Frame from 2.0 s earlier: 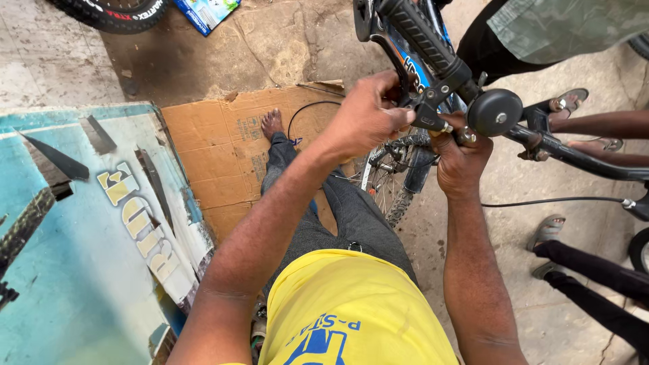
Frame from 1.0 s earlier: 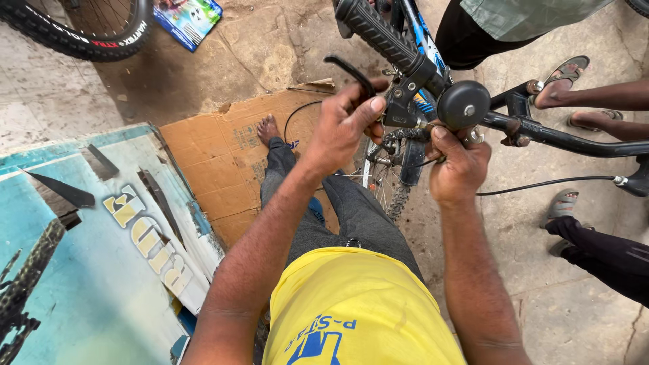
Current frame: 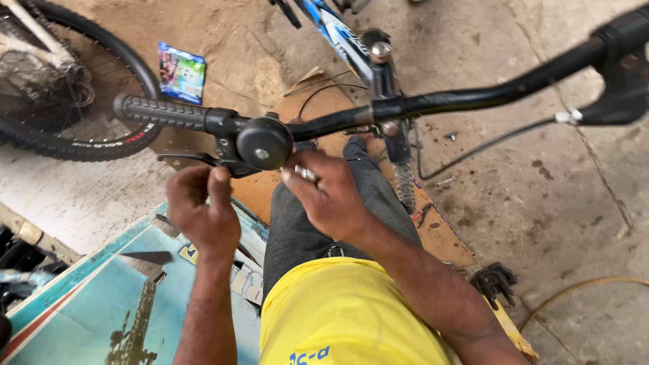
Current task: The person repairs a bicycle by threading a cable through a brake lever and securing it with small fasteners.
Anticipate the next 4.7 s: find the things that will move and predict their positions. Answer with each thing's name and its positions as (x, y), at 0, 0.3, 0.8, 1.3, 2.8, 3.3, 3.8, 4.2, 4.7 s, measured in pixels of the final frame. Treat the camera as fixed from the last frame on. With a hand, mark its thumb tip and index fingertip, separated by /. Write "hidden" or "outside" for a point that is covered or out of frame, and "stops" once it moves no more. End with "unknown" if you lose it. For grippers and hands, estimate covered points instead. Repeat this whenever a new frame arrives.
black and blue bicycle: (365, 76) (357, 71) (343, 70) (338, 70) (322, 87) (348, 78) (325, 76) (324, 64) (349, 77)
thin silver brake cable: (284, 167) (285, 171) (282, 165) (290, 166) (402, 297) (317, 127) (306, 177) (299, 210) (292, 243)
small silver wrench: (305, 174) (318, 174) (311, 164) (308, 183) hidden (321, 160) (320, 163) (355, 179) (303, 256)
left hand: (221, 170)/(211, 177) (265, 174)/(259, 155) (264, 172)/(265, 161) (225, 181)/(219, 170) (271, 170)/(264, 144) (252, 162)/(250, 140) (208, 120)/(195, 85) (238, 159)/(210, 127) (272, 207)/(282, 230)
right hand: (288, 173)/(283, 171) (295, 176)/(284, 168) (290, 165)/(286, 159) (292, 176)/(289, 168) (404, 302)/(394, 293) (292, 152)/(290, 138) (285, 150)/(286, 141) (339, 153)/(337, 149) (332, 250)/(319, 234)

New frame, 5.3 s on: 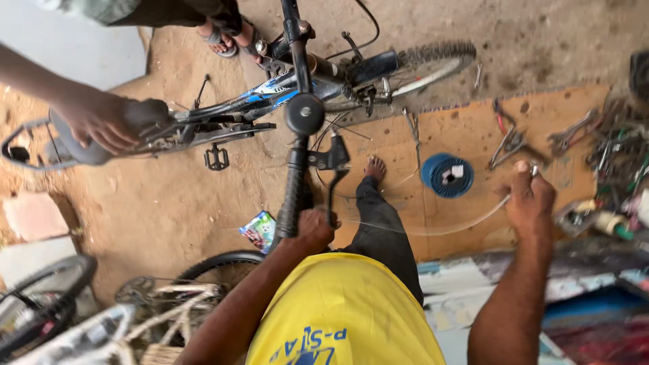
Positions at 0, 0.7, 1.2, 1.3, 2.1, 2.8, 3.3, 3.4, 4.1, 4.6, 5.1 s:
black and blue bicycle: (284, 91) (284, 91) (284, 91) (284, 91) (277, 89) (272, 85) (273, 80) (274, 80) (273, 82) (271, 87) (266, 90)
thin silver brake cable: (461, 229) (438, 225) (409, 221) (415, 226) (412, 190) (387, 173) (384, 172) (384, 173) (380, 174) (359, 172) (329, 101)
small silver wrench: (534, 170) (489, 209) (444, 248) (463, 251) (437, 240) (408, 216) (412, 216) (409, 216) (405, 217) (366, 192) (349, 152)
left hand: (336, 224)/(328, 226) (359, 290)/(350, 293) (397, 254)/(407, 242) (374, 218)/(382, 208) (322, 154)/(354, 147) (322, 152)/(349, 158) (323, 155)/(357, 159) (324, 155)/(357, 156) (324, 156)/(355, 159) (312, 170)/(344, 169) (289, 180)/(310, 180)
right hand: (530, 161)/(515, 181) (471, 252)/(488, 236) (417, 246)/(416, 227) (431, 237)/(425, 222) (419, 217)/(421, 202) (390, 196)/(393, 180) (394, 195)/(396, 181) (391, 194)/(393, 179) (389, 195)/(392, 179) (371, 140)/(354, 142) (333, 114)/(329, 113)

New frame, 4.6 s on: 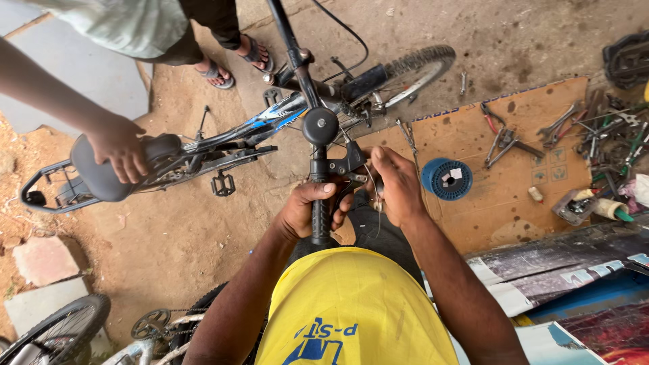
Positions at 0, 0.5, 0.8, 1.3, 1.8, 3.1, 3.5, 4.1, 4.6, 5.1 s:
black and blue bicycle: (282, 115) (274, 119) (275, 120) (277, 119) (284, 119) (287, 140) (283, 142) (287, 137) (283, 130) (275, 119)
thin silver brake cable: (373, 182) (338, 122) (344, 104) (333, 127) (358, 217) (335, 137) (333, 136) (335, 138) (333, 129) (353, 123)
small silver wrench: (379, 201) (359, 166) (435, 72) hidden hidden hidden hidden hidden hidden (367, 130)
left hand: (329, 185)/(356, 182) (308, 197)/(325, 196) (309, 198)/(330, 198) (311, 196)/(333, 201) (310, 195)/(331, 198) (309, 195)/(333, 204) (307, 195)/(328, 200) (309, 195)/(330, 205) (304, 196)/(330, 195) (298, 208)/(321, 205)
right hand: (380, 153)/(363, 157) (341, 133)/(337, 133) (486, 4)/(479, 13) (354, 229)/(353, 227) (369, 270)/(364, 264) (361, 197)/(363, 194) (355, 198)/(358, 194) (351, 199)/(355, 197) (387, 159)/(382, 158) (366, 75)/(370, 77)

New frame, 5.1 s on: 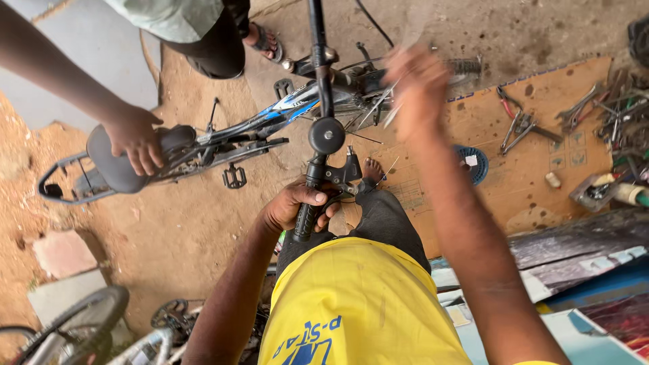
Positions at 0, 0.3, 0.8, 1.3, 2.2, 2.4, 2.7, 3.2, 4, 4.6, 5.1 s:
black and blue bicycle: (296, 104) (293, 99) (296, 104) (297, 110) (283, 119) (284, 115) (288, 114) (298, 95) (289, 101) (291, 109) (295, 119)
thin silver brake cable: (377, 106) (384, 65) (357, 60) (357, 113) (372, 122) (375, 103) (370, 101) (374, 105) (371, 95) hidden hidden
small silver wrench: (392, 114) (410, 67) (434, 81) (378, 184) (385, 181) (387, 176) (391, 178) (407, 166) (406, 159) (413, 156) (417, 148)
left hand: (321, 196)/(342, 193) (320, 197)/(343, 185) (332, 202)/(338, 185) (296, 221)/(305, 213) (326, 324)/(332, 321) (330, 326)/(335, 318) (351, 320)/(353, 313) (394, 306)/(399, 301) (383, 269)/(360, 264) (373, 259)/(360, 254) (362, 324)/(356, 323)
right hand: (392, 55)/(397, 57) outside (428, 7)/(419, 36) (354, 149)/(353, 148) (378, 130)/(371, 129) (374, 127)/(368, 123) (379, 130)/(369, 143) (383, 128)/(377, 139) (382, 124)/(375, 128) (386, 122)/(382, 125) (393, 112)/(386, 115)

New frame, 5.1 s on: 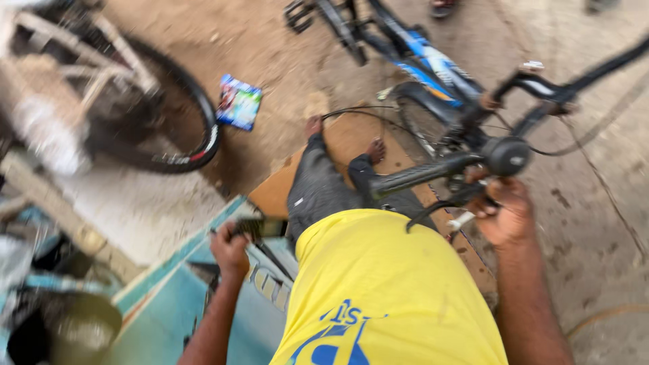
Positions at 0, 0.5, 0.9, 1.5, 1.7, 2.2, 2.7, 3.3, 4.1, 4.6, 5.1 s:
black and blue bicycle: (446, 86) (435, 84) (434, 79) (437, 79) (442, 81) (451, 83) (459, 79) (468, 88) (362, 35) stops
small silver wrench: (462, 219) (482, 221) (475, 225) (476, 224) (461, 224) (454, 217) (443, 212) (424, 200) (322, 198) (329, 199) (368, 198)
black keypad phone: (256, 228) (328, 165) (335, 152) (281, 192) (260, 247) hidden hidden hidden hidden hidden hidden
left hand: (243, 233)/(239, 227) (328, 191)/(323, 169) (338, 173)/(329, 158) (280, 207)/(275, 193) (256, 260)/(264, 241) (302, 223)/(305, 201) (290, 208)/(291, 201) (292, 226)/(290, 224) (278, 221)/(281, 215) (240, 254)/(241, 254) (317, 181)/(312, 170)
right hand: (494, 187)/(481, 179) (505, 185)/(489, 177) (503, 183)/(493, 176) (500, 185)/(498, 170) (494, 185)/(491, 173) (493, 185)/(488, 174) (500, 182)/(488, 172) (499, 170)/(488, 162) (290, 216)/(280, 207) (294, 209)/(293, 202) (370, 234)/(371, 231)

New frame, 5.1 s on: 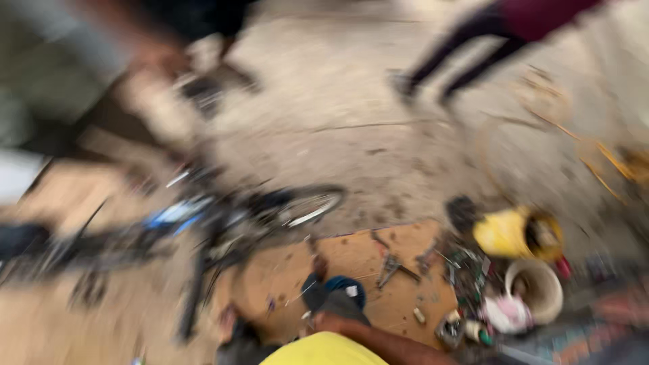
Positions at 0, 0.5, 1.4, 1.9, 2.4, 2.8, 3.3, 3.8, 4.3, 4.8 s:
black and blue bicycle: (182, 215) (182, 215) (182, 215) (182, 215) (182, 215) (182, 215) (182, 215) (182, 230) (190, 227) (166, 252)
thin silver brake cable: hidden hidden hidden hidden hidden hidden hidden (256, 257) (256, 257) (193, 285)
small silver wrench: (302, 297) (319, 260) (286, 252) (286, 252) (286, 252) (286, 252) (286, 252) (286, 252) (286, 252) hidden
small oil bottle with red cap: hidden hidden (419, 312) (419, 312) (409, 327) (420, 327) (428, 271) (382, 227) (317, 179) (224, 191)
right hand: (298, 329)/(298, 325) (366, 257)/(366, 247) (395, 333)/(392, 330) (415, 313)/(416, 312) (407, 330)/(412, 324) (411, 315)/(415, 314) (424, 258)/(417, 258) (388, 212)/(367, 210) (327, 182)/(308, 166) (230, 197)/(209, 171)

